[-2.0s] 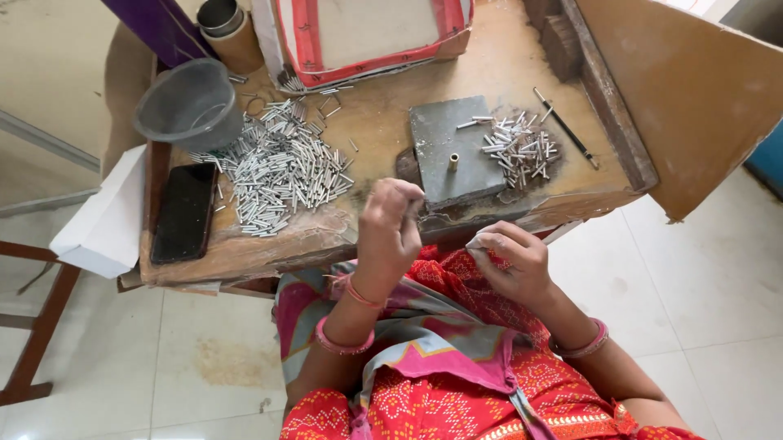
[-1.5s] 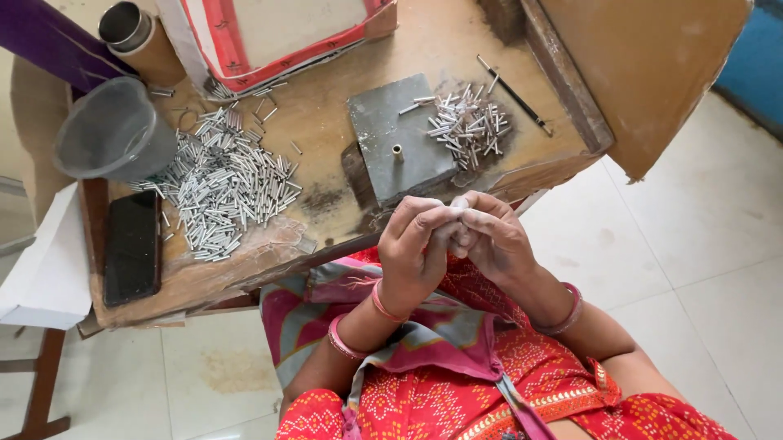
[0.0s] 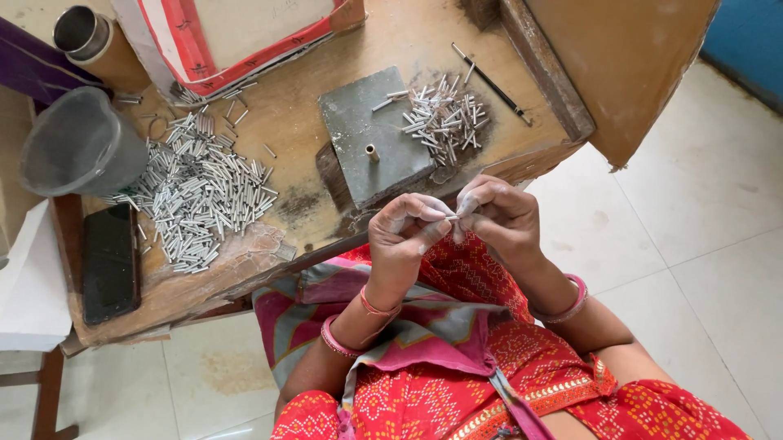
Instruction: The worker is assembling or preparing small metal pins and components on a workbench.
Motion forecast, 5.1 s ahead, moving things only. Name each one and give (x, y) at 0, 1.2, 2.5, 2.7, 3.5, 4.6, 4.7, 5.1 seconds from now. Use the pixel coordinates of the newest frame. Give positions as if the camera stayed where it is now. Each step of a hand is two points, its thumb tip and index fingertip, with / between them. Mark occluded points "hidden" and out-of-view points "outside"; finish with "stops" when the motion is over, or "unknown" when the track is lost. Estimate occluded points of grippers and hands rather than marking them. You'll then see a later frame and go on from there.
small silver metal tube: (451, 218) (456, 231) (472, 232) (475, 231) (478, 226) (465, 229) stops
left hand: (446, 224)/(436, 220) (449, 236)/(439, 234) (459, 236)/(455, 238) (465, 234)/(458, 237) (466, 229)/(461, 234) (455, 227)/(449, 233) (458, 230)/(449, 234) (457, 229)/(454, 244)
right hand: (470, 220)/(468, 214) (454, 245)/(465, 211) (472, 233)/(466, 226) stops

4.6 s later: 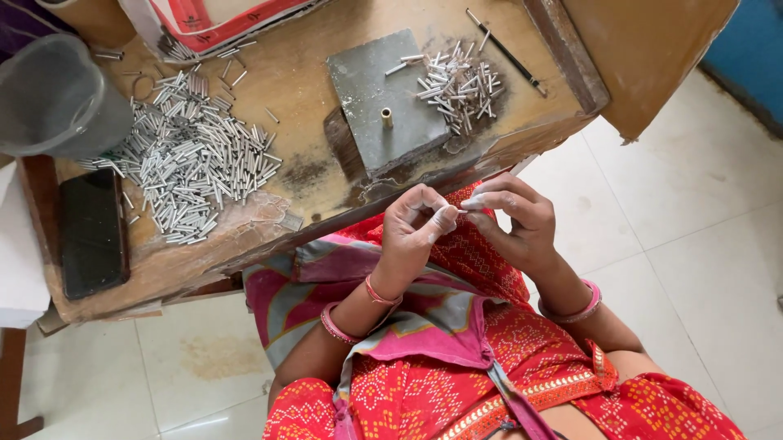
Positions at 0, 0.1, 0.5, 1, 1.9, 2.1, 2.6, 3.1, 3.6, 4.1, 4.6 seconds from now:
small silver metal tube: (462, 211) (463, 213) (464, 214) (463, 215) (454, 215) (458, 215) (468, 215) (475, 221) (478, 224) (477, 222) (464, 211)
left hand: (453, 209)/(446, 216) (456, 212)/(446, 216) (455, 212)/(451, 226) (460, 220)/(447, 222) (442, 211)/(431, 223) (445, 211)/(436, 222) (460, 215)/(449, 222) (468, 222)/(458, 224) (472, 223)/(464, 224) (471, 223)/(462, 223) (455, 212)/(448, 218)
right hand: (473, 212)/(474, 203) (471, 213)/(473, 201) (474, 212)/(477, 202) (469, 220)/(470, 210) (454, 223)/(450, 204) (454, 227)/(456, 207) (457, 221)/(455, 211) (458, 223)/(458, 210) (461, 227)/(459, 217) (473, 219)/(478, 198) (486, 219)/(504, 186)

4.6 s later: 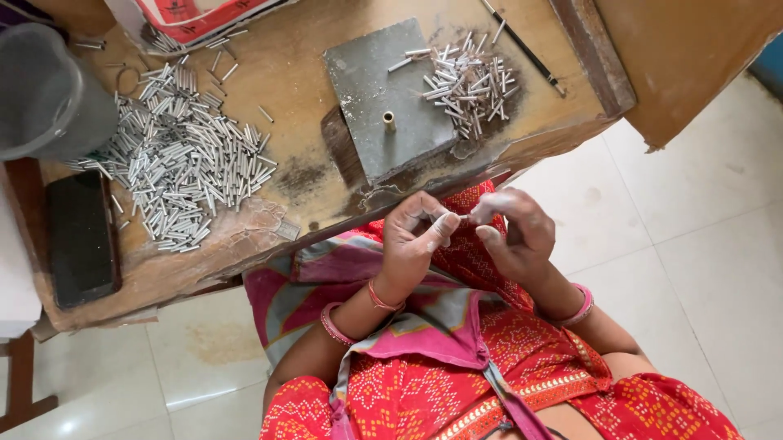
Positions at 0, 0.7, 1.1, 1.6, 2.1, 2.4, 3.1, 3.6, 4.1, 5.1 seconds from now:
small silver metal tube: (464, 218) (446, 222) (468, 218) hidden hidden hidden hidden hidden hidden hidden
left hand: (454, 217)/(447, 223) (444, 224)/(431, 232) (355, 216)/(346, 221) (364, 215)/(351, 221) (365, 171)/(315, 108) (350, 163)/(333, 120) (259, 118)/(291, 82) (278, 122)/(296, 99) (320, 172)/(311, 153) (320, 170)/(316, 165)
right hand: (487, 229)/(507, 195) (454, 220)/(456, 211) (483, 207)/(471, 202) (413, 213)/(406, 204) (442, 136)/(441, 133) (422, 120)/(426, 108) (325, 173)/(312, 169) (324, 160)/(317, 153) (322, 161)/(312, 155) (333, 161)/(327, 152)

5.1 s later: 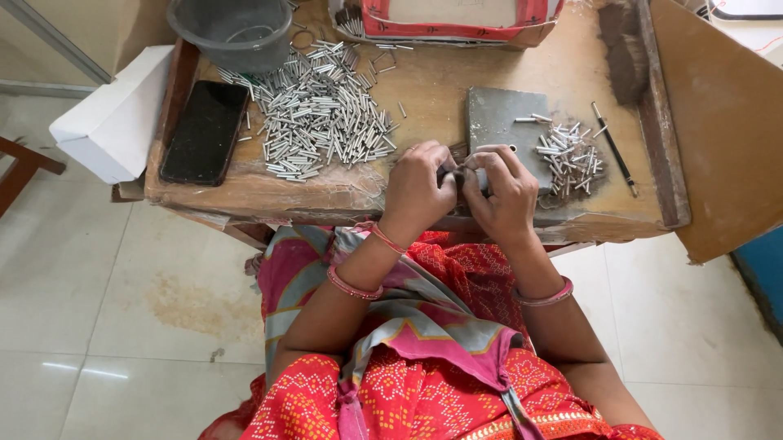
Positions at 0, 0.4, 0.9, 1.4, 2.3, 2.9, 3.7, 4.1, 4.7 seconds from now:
small bunch of thin copper wires: (458, 172) (460, 171) (461, 169) (470, 192) (470, 194) hidden hidden (481, 194) hidden
left hand: (450, 175)/(448, 170) (449, 177)/(448, 169) (451, 175)/(451, 166) (452, 178)/(452, 166) (460, 178)/(460, 163) (462, 178)/(459, 163) (462, 187)/(465, 164) (466, 177)/(467, 159) (505, 225)/(520, 212)
right hand: (470, 171)/(473, 162) (495, 173)/(499, 172) (496, 184)/(501, 182) (482, 192)/(486, 187) (479, 197)/(483, 190) (479, 199)/(480, 192) (476, 203)/(479, 197) (493, 192)/(498, 186) (513, 224)/(506, 223)

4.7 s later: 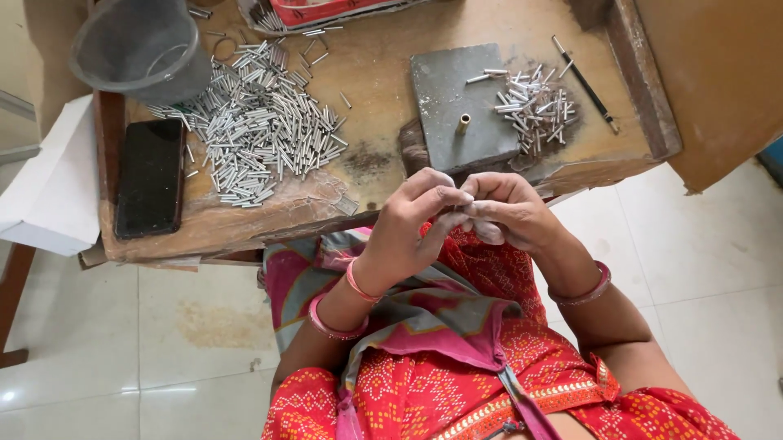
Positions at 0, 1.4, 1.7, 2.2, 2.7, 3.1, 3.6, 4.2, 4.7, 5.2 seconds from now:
left hand: (456, 214)/(466, 199) (367, 184)/(361, 184) (419, 198)/(416, 197) (324, 143)/(336, 123) (389, 151)/(392, 137) (446, 192)/(452, 183) (456, 218)/(465, 205) (469, 242)/(474, 224) (468, 243)/(481, 240) (465, 231)/(479, 224)
right hand: (474, 204)/(467, 203) (417, 176)/(416, 164) (420, 216)/(423, 190) (443, 189)/(448, 182) (445, 180)/(447, 173) (468, 194)/(463, 191) (479, 202)/(471, 204) (485, 239)/(471, 227) (499, 241)/(492, 232) (492, 223)/(487, 214)

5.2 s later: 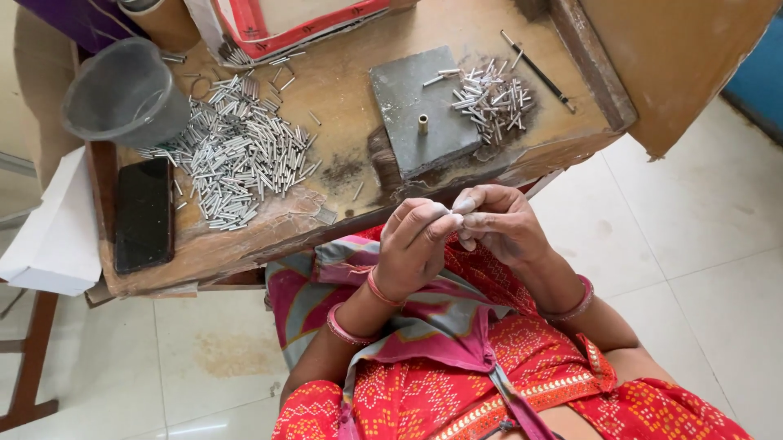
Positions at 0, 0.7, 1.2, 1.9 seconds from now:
left hand: (446, 225)/(456, 216) (449, 221)/(440, 214) stops

